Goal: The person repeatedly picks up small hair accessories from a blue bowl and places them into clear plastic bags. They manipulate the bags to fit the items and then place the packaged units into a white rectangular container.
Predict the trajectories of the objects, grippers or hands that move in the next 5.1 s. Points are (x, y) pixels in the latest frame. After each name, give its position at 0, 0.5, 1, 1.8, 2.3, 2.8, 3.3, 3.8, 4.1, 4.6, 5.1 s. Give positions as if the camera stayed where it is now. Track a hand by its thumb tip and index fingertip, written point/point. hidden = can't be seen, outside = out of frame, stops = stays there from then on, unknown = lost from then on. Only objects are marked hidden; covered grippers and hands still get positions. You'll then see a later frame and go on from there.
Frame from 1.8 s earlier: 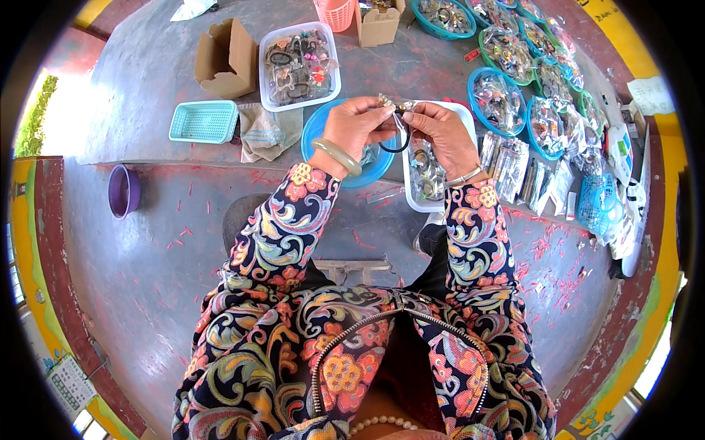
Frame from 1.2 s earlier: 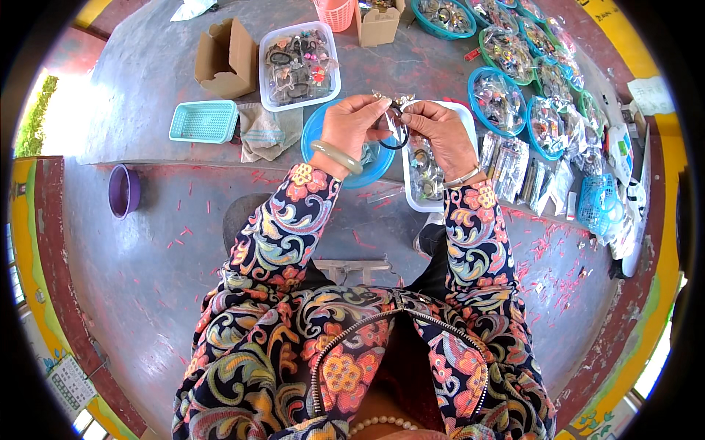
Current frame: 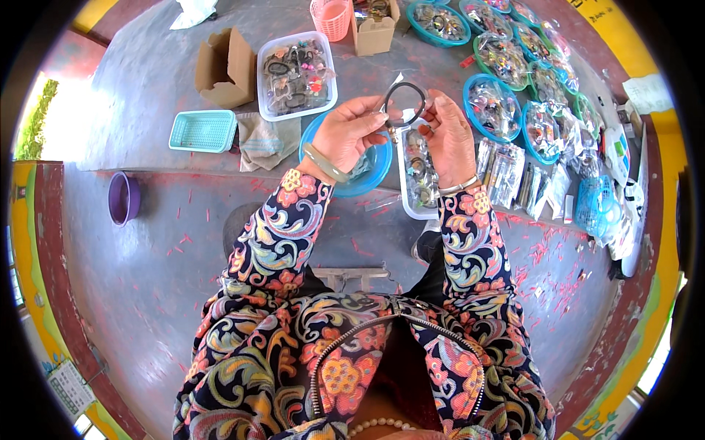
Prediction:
black hair tie with pale charm in clear bag: (403, 106) (414, 126) (408, 119) (404, 121) (403, 122) (440, 120) (433, 132) (423, 128) stops
left hand: (378, 114)/(387, 101) (386, 122)/(394, 117) (388, 122)/(390, 122) (384, 117)/(389, 118) (377, 112)/(387, 121) (361, 103)/(372, 114) (366, 107)/(379, 116) (365, 106)/(379, 115) (364, 109)/(379, 115) (317, 87)/(331, 92) (341, 155)/(335, 154)
right hand: (446, 99)/(432, 97) (429, 106)/(420, 111) (434, 104)/(425, 106) (427, 105)/(419, 108) (425, 108)/(416, 110) (459, 117)/(456, 115) (443, 128)/(442, 131) (443, 121)/(442, 119) (410, 145)/(415, 135) (414, 117)/(414, 104) (413, 137)/(406, 134)

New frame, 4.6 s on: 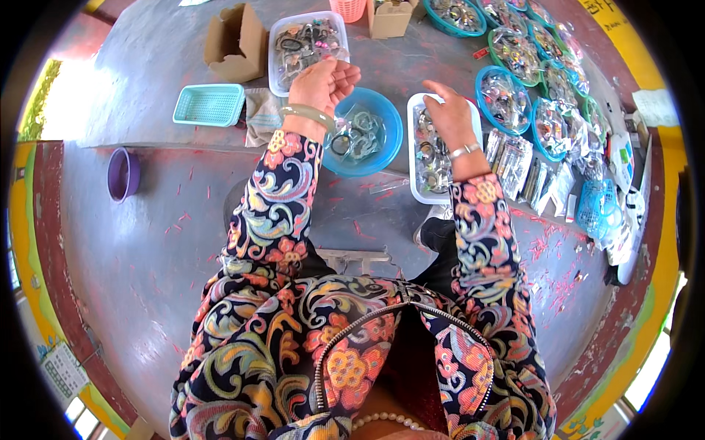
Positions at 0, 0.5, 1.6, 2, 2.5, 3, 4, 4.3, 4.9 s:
black hair tie with amber and teal beads in clear bag: (342, 143) hidden (382, 115) (444, 143) (437, 126) (434, 134) (433, 103) (430, 111) (430, 121)
left hand: (333, 60)/(346, 66) (348, 134)/(342, 133) (360, 116)/(363, 118) (406, 138)/(410, 136) (415, 100)/(419, 107) (412, 102)/(418, 111) (392, 84)/(395, 102) (408, 93)/(412, 101) (408, 98)/(412, 108)
right hand: (429, 99)/(429, 87) (427, 118)/(420, 115) (500, 115)/(490, 110) (459, 119)/(445, 117) (440, 111)/(435, 111) (443, 103)/(437, 104) (438, 108)/(435, 102) (438, 108)/(432, 110) (444, 102)/(437, 104)

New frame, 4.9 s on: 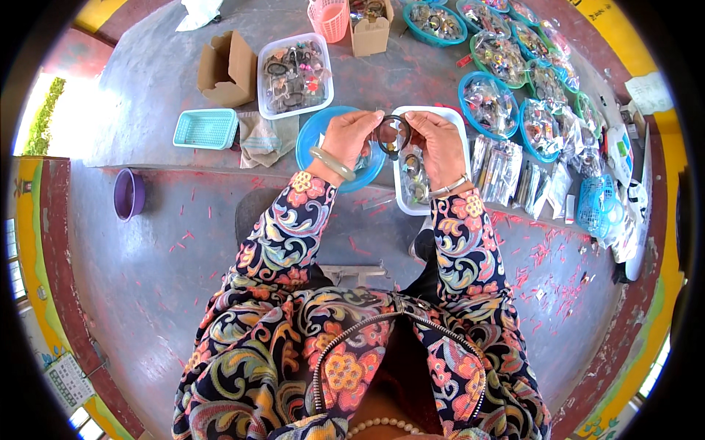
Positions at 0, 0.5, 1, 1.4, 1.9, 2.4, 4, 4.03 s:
black hair tie with amber and teal beads in clear bag: (392, 134) (394, 131) (394, 130) (392, 133) (396, 126) (397, 131) (445, 102) (454, 104)
left hand: (376, 114)/(382, 124) (382, 120)/(390, 132) (393, 140)/(396, 134) (388, 133)/(392, 132) (394, 141)/(397, 136) (382, 122)/(389, 128) (360, 109)/(370, 116) (358, 108)/(369, 115)
right hand: (411, 114)/(406, 116) (411, 111)/(405, 112) (411, 110)/(406, 112) (408, 111)/(403, 112) (418, 108)/(411, 109) (416, 108)/(410, 110) (456, 113)/(454, 114) (464, 112)/(462, 113)

